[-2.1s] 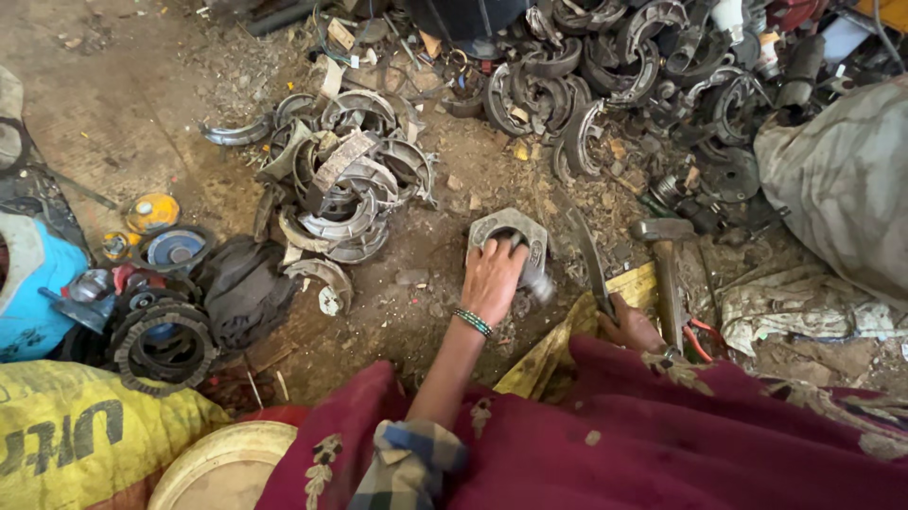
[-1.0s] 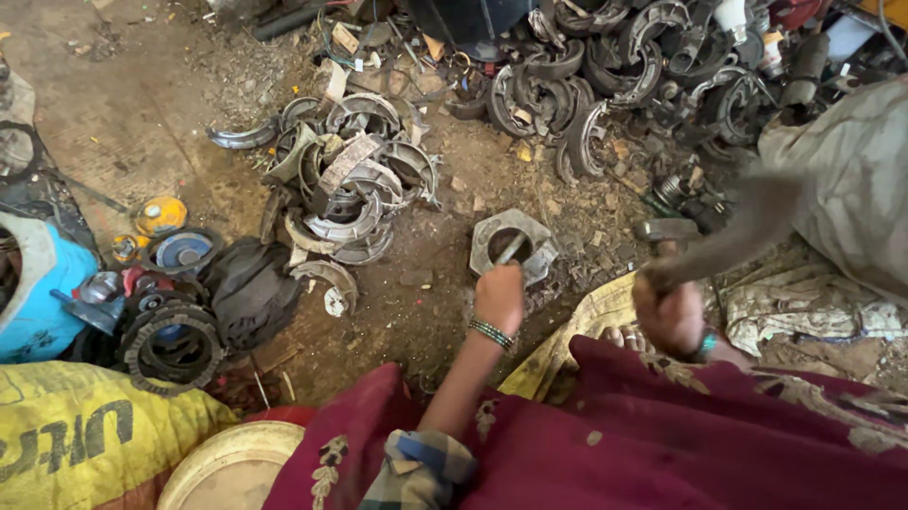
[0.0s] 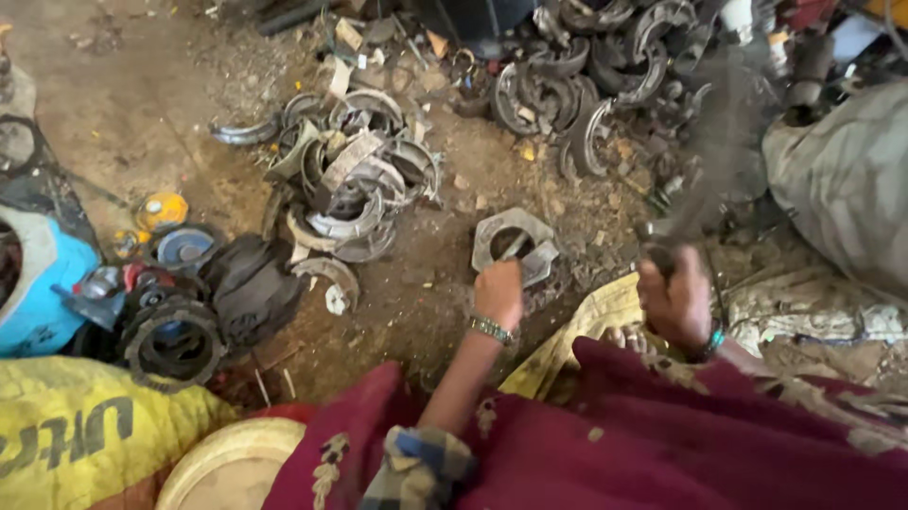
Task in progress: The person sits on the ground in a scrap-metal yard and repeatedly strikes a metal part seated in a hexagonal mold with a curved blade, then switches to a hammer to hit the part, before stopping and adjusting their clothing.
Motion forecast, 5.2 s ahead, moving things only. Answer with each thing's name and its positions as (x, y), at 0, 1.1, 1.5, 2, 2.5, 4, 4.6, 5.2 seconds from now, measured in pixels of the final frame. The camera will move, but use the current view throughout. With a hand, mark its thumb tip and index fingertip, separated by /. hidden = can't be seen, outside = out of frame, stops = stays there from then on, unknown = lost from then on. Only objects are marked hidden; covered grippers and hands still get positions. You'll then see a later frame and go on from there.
curved steel blade: (709, 177) (714, 177) (589, 202) (564, 236) (574, 239) (569, 245) (564, 261) (565, 258)
curved metal brake shoe: (533, 262) (528, 262) (524, 259) (525, 259) (525, 259) (525, 259) (513, 262) (518, 243)
left hand: (514, 273)/(513, 277) (502, 273)/(503, 272) (511, 274)/(508, 278) (504, 269)/(504, 272) (506, 270)/(505, 277) (503, 271)/(502, 276) (510, 289)/(495, 265) (508, 253)/(515, 256)
right hand: (653, 274)/(658, 263) (639, 268)/(647, 265) (606, 287)/(623, 278) (594, 297)/(606, 288) (598, 299)/(609, 289) (597, 297)/(606, 287) (590, 324)/(598, 306) (587, 322)/(594, 306)

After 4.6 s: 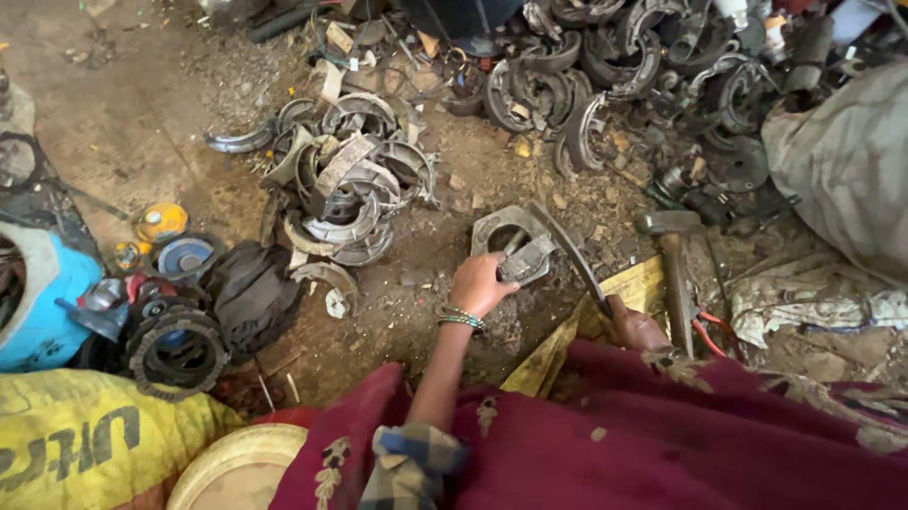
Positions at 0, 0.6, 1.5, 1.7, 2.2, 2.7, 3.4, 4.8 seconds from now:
curved steel blade: (573, 256) (574, 254) (678, 208) (569, 233) (610, 223) (814, 287) (580, 229) (665, 148)
curved metal brake shoe: (521, 261) (525, 241) (542, 250) (541, 250) (539, 242) (537, 242) (542, 249) (544, 248)
left hand: (519, 288)/(503, 264) (516, 252)/(523, 254) (537, 253)/(530, 246) (538, 251)/(538, 246) (529, 247)/(531, 249) (525, 250)/(527, 249) (533, 254)/(532, 252) (538, 254)/(531, 248)
right hand: (602, 319)/(610, 301) (598, 317)/(605, 301) (630, 283)/(648, 279) (616, 293)/(626, 288) (621, 296)/(626, 282) (630, 283)/(638, 269) (654, 265)/(665, 259) (653, 254)/(664, 248)

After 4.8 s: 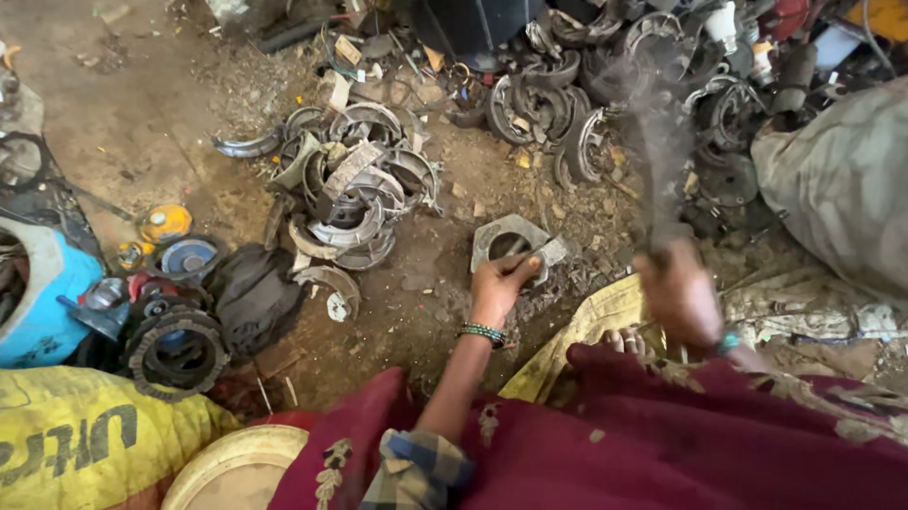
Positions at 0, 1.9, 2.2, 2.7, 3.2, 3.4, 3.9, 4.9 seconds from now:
curved steel blade: (661, 163) (831, 250) (570, 203) (560, 229) (574, 230) (593, 180) (579, 213) (624, 212)
left hand: (536, 263)/(530, 257) (536, 262)/(528, 259) (542, 261)/(527, 255) (535, 258)/(528, 255) (531, 258)/(521, 261) (528, 253)/(515, 253) (528, 255)/(517, 257) (513, 258)/(513, 258)
right hand: (649, 265)/(660, 260) (673, 262)/(675, 255) (608, 280)/(622, 270) (609, 290)/(612, 272) (621, 279)/(624, 266) (619, 268)/(629, 267) (606, 285)/(613, 267) (606, 287)/(615, 278)

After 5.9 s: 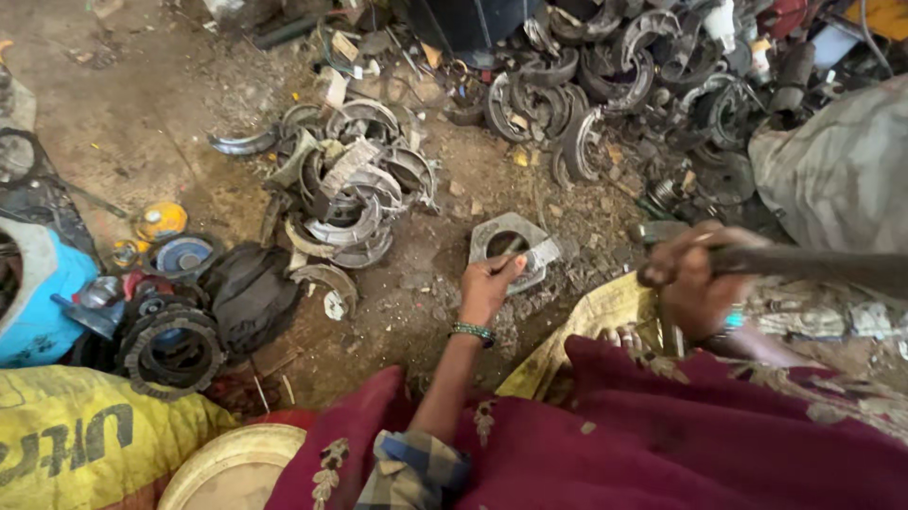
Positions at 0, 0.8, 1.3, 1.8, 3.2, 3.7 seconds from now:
curved steel blade: (816, 265) (559, 221) (554, 222) (583, 210) (613, 165) (547, 213)
left hand: (522, 262)/(519, 257) (525, 259)/(518, 256) (525, 258)/(519, 258) (520, 257)/(516, 258) (501, 253)/(500, 253) (510, 259)/(508, 257)
right hand: (650, 277)/(646, 283) (588, 284)/(598, 269) (611, 275)/(616, 253) (612, 282)/(613, 267) (618, 267)/(634, 261) (580, 278)/(592, 267)

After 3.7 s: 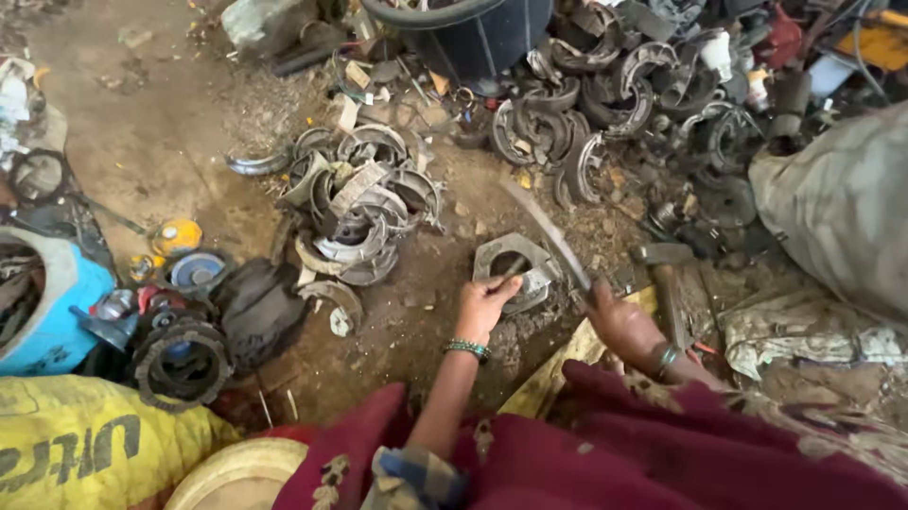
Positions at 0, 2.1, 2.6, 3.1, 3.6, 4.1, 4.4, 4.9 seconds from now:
curved steel blade: (553, 237) (581, 223) (780, 239) (782, 242) (711, 170) (558, 231) (553, 254) (553, 247)
right hand: (587, 301)/(599, 290) (614, 297)/(621, 291) (609, 285)/(618, 279) (642, 272)/(651, 269) (647, 264)/(650, 268) (590, 310)/(604, 300) (589, 318)/(600, 305) (593, 307)/(606, 306)

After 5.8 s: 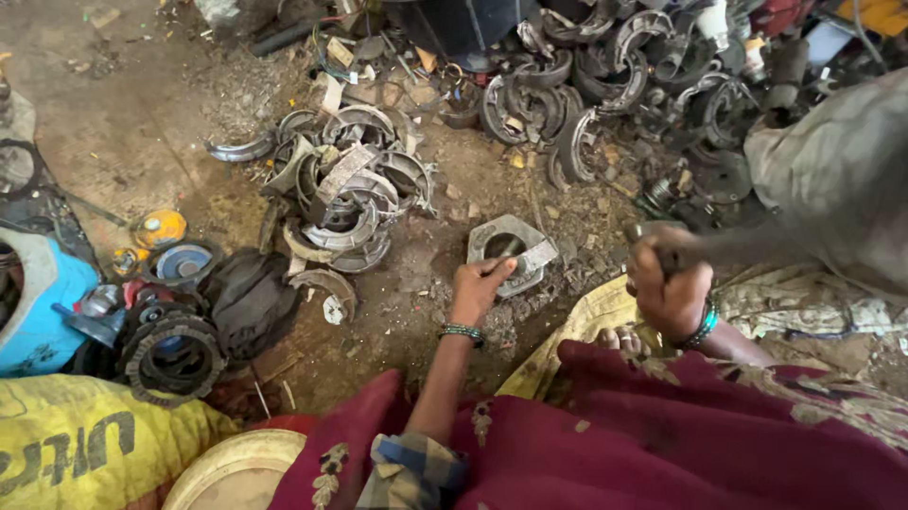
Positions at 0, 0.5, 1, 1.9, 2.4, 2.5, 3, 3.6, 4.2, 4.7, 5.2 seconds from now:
curved steel blade: (773, 238) (640, 168) (576, 266) (573, 268) (573, 268) (570, 266) (570, 267) (574, 268) (576, 270) (573, 240) (573, 245)
curved metal brake shoe: (531, 259) (525, 257) (510, 268) (496, 309) (533, 278) (523, 258) (505, 261) (528, 279) (528, 261) (528, 268) (522, 259)
left hand: (512, 265)/(508, 263) (508, 262)/(505, 256) (483, 271)/(484, 243) (536, 318)/(540, 288) (542, 296)/(525, 240) (529, 269)/(507, 229) (497, 259)/(488, 258) (502, 273)/(498, 264) (521, 279)/(517, 253) (518, 283)/(515, 262) (512, 278)/(507, 258)
right hand: (627, 259)/(631, 257) (623, 267)/(642, 261) (591, 322)/(596, 303) (590, 324)/(597, 307) (589, 324)/(595, 308) (588, 324)/(594, 308) (586, 323)/(593, 304) (588, 324)/(595, 309) (587, 324)/(595, 305) (599, 305)/(605, 294) (604, 305)/(608, 295)

